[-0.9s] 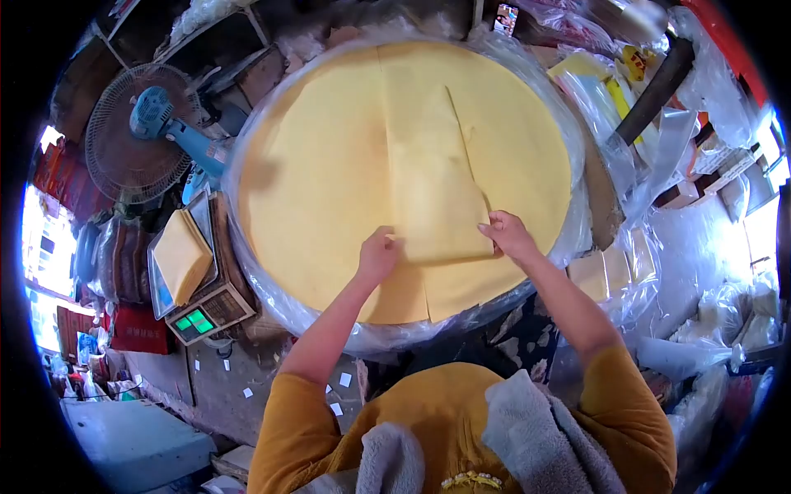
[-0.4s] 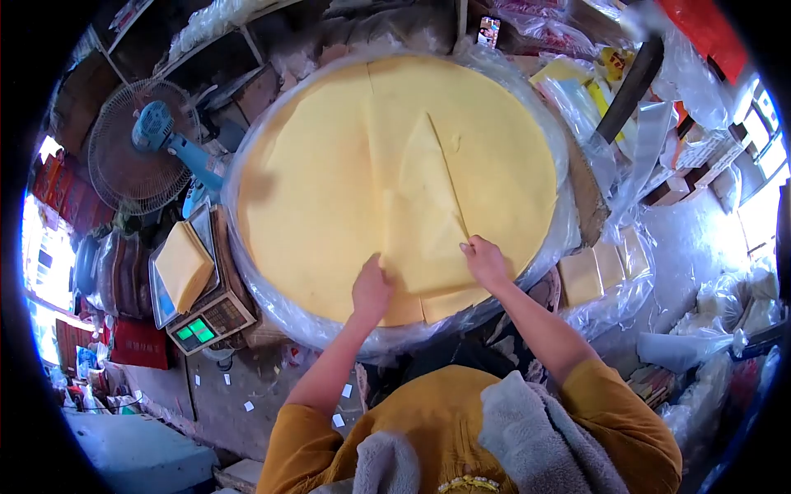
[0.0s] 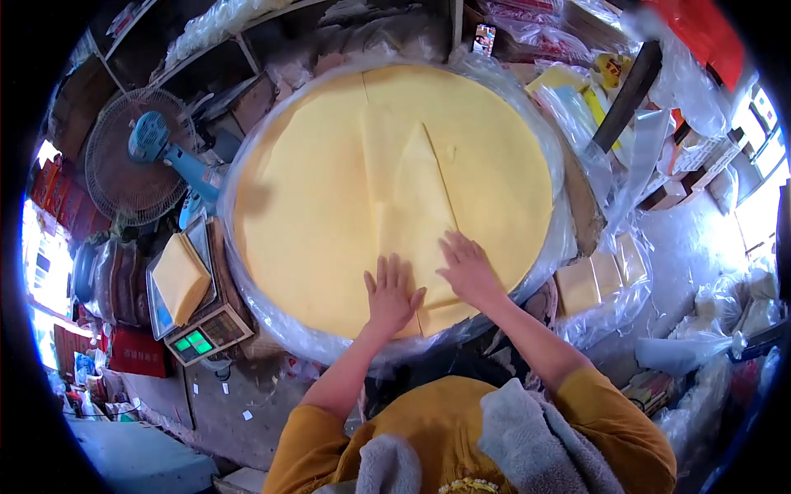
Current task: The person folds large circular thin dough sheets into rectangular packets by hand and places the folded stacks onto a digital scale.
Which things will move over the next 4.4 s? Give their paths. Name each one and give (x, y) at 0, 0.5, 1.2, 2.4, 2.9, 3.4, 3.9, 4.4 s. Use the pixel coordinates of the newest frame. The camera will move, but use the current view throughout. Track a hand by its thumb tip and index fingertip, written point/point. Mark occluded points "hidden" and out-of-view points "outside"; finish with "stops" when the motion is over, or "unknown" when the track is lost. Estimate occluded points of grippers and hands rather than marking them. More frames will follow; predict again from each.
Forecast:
folded yellow dough sheet: (417, 228) (412, 220) (417, 229) (418, 239) (419, 262) (410, 232) (415, 232) (415, 249)
left hand: (421, 290)/(406, 261) (376, 204)/(375, 192) (370, 194)/(367, 194) (406, 303)/(410, 273) (387, 300)/(392, 276) (379, 255)/(369, 245) (407, 233)/(390, 210) (405, 252)/(380, 230)
right hand: (445, 268)/(449, 243) (445, 220)/(443, 211) (438, 171)/(436, 166) (434, 239)/(426, 222) (471, 275)/(451, 266) (446, 226)/(458, 232) (429, 223)/(424, 194) (469, 236)/(476, 227)

